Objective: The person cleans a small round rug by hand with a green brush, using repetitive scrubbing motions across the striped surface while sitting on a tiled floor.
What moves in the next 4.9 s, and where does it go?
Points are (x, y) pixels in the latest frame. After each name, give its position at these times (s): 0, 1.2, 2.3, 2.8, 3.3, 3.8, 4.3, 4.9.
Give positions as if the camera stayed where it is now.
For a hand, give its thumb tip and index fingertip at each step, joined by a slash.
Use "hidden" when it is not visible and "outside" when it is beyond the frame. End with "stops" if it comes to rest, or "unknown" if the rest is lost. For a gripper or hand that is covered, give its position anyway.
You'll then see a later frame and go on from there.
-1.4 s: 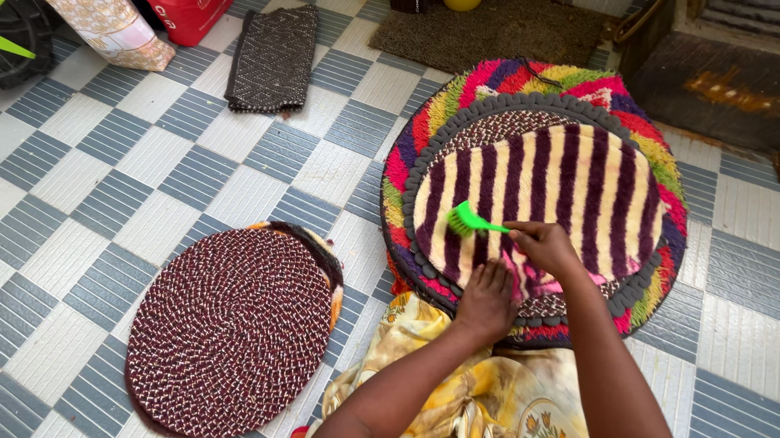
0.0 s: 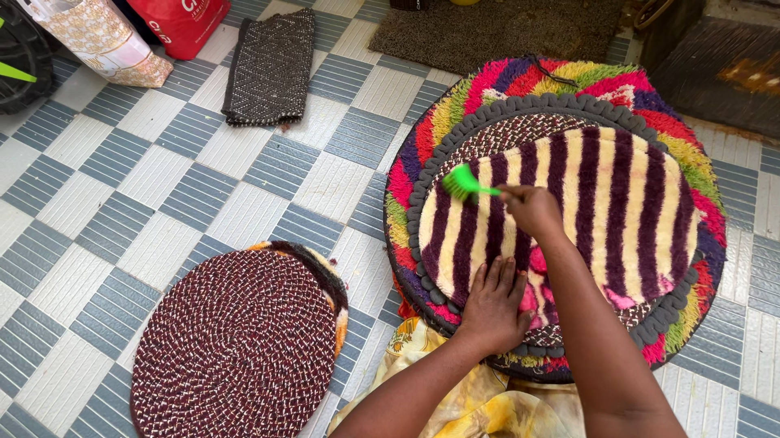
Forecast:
green scrub brush: (472, 185) (533, 240) (604, 287) (600, 308) (671, 299) (675, 288) (588, 267) (570, 263)
left hand: (530, 311)/(519, 269) (495, 259)/(461, 227) (493, 263)/(458, 230) stops
right hand: (500, 201)/(496, 199) (562, 274)/(558, 260) (623, 327)/(626, 310) (643, 344)/(637, 329) (704, 342)/(699, 328) (696, 340)/(695, 318) (619, 312)/(612, 296) (605, 292)/(596, 283)

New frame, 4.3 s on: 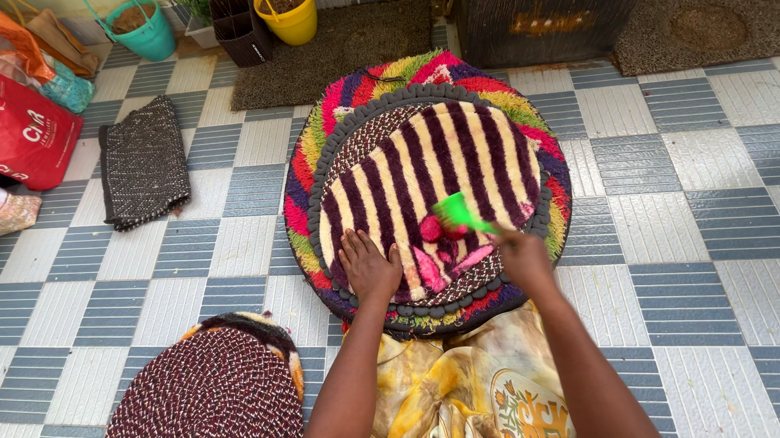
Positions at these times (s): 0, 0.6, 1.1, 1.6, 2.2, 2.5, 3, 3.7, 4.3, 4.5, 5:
green scrub brush: (464, 217) (452, 219) (506, 183) (489, 171) (419, 190) (364, 194) (347, 207) (387, 165) (454, 129) (443, 137) (469, 156)
left hand: (393, 246)/(356, 230) (393, 245)/(355, 230) (393, 247)/(356, 231) (436, 279)/(456, 279) (429, 273)/(446, 262) (378, 235)/(364, 220) (371, 234)/(339, 225) stops
right hand: (498, 241)/(491, 231) (484, 230)/(478, 226) (530, 198)/(528, 190) (516, 196)/(513, 186) (450, 194)/(447, 186) (396, 203)/(390, 196) (371, 210)/(367, 203) (412, 179)/(408, 172) (470, 143)/(470, 133) (464, 153)/(464, 144) (494, 173)/(493, 165)

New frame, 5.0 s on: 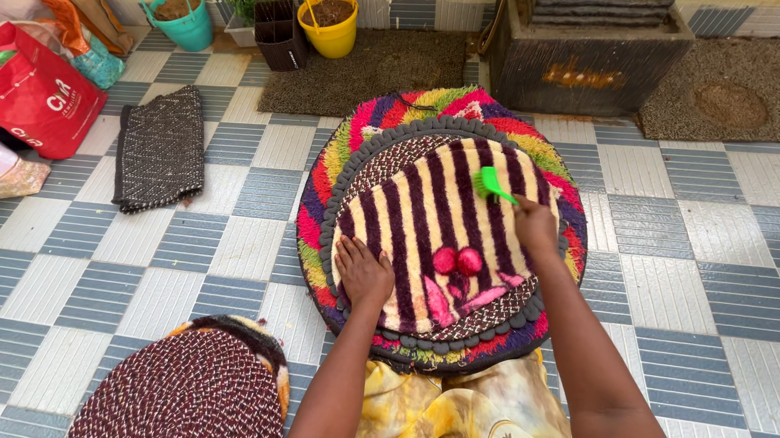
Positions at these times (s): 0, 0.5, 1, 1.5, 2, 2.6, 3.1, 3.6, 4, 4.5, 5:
green scrub brush: (495, 187) (528, 224) (533, 233) (450, 252) (447, 245) (390, 257) (339, 258) (402, 274) (377, 284) (384, 287) (442, 306)
left hand: (381, 252)/(351, 237) (380, 252)/(351, 238) (380, 254)/(352, 237) (455, 276)/(448, 279) (436, 271)/(435, 265) (380, 281)/(377, 267) (337, 283)/(330, 273) (397, 305)/(391, 291) (375, 308)/(373, 294) (376, 322)/(374, 308) (424, 347)/(421, 329)
right hand: (519, 208)/(518, 200) (555, 246)/(555, 234) (539, 272)/(545, 244) (492, 272)/(490, 259) (488, 272)/(501, 248) (490, 275)/(501, 252) (496, 276)/(509, 253) (507, 268)/(521, 248) (506, 257)/(516, 240) (502, 275)/(513, 253) (505, 275)/(515, 253)

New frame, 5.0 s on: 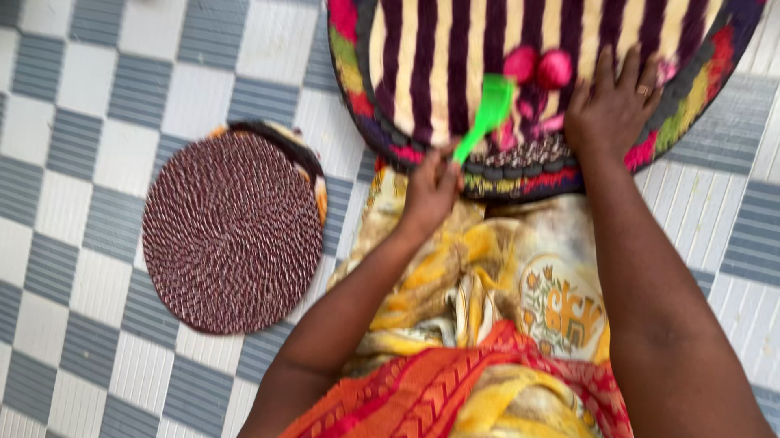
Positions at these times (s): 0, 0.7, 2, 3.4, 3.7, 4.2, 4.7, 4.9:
green scrub brush: (484, 119) (438, 116) (472, 66) (407, 9) outside (459, 4) (403, 32) (407, 38)
left hand: (453, 166)/(454, 145) (424, 166)/(424, 147) (450, 108)/(451, 88) (389, 50)/(391, 29) (394, 36)/(394, 19) (428, 48)/(432, 28) (382, 72)/(385, 56) (376, 78)/(380, 63)

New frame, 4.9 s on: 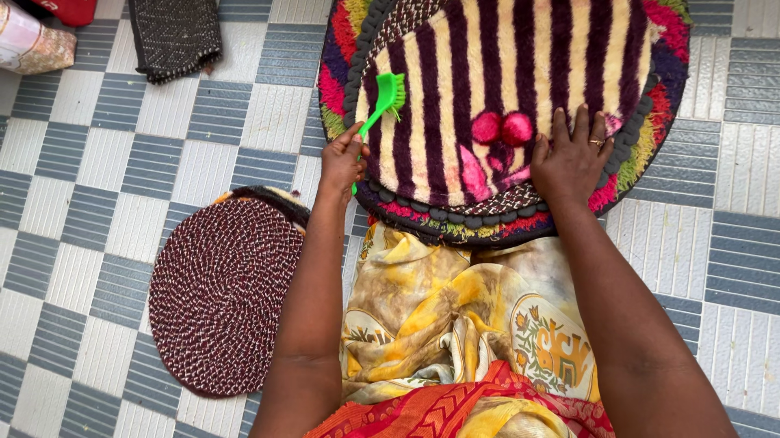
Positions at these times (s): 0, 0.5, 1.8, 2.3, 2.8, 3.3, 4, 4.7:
green scrub brush: (381, 105) (421, 131) (400, 149) (415, 167) (450, 195) (419, 189) (366, 144) (452, 135)
left hand: (356, 138)/(360, 126) (400, 161)/(403, 148) (386, 188)/(383, 171) (401, 202)/(402, 181) (413, 233)/(421, 215) (384, 221)/(391, 207) (349, 182)/(353, 164) (439, 165)/(440, 147)

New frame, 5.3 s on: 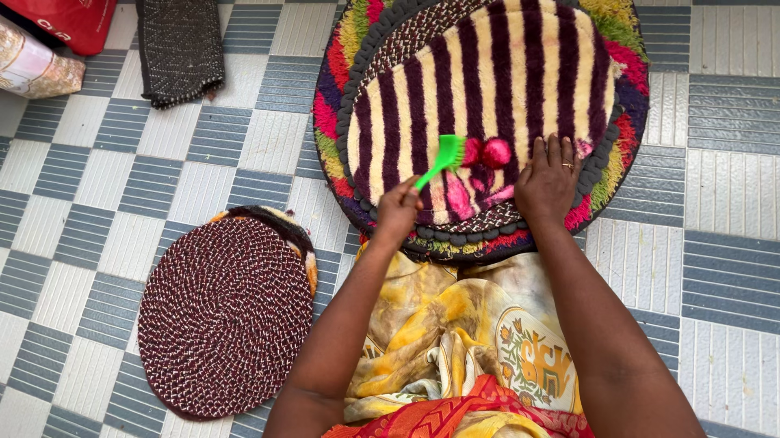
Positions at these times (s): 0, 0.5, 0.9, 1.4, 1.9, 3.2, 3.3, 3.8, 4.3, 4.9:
green scrub brush: (441, 162) (404, 138) (388, 136) (350, 136) (364, 110) (372, 138) (386, 152) (350, 168) (373, 172) (451, 187)
left hand: (416, 191)/(419, 178) (384, 172)/(388, 157) (373, 171)/(373, 157) (340, 161)/(337, 149) (359, 136)/(355, 123) (357, 179)/(359, 164) (368, 187)/(369, 171) (340, 199)/(338, 183) (363, 208)/(364, 192) (426, 224)/(430, 207)

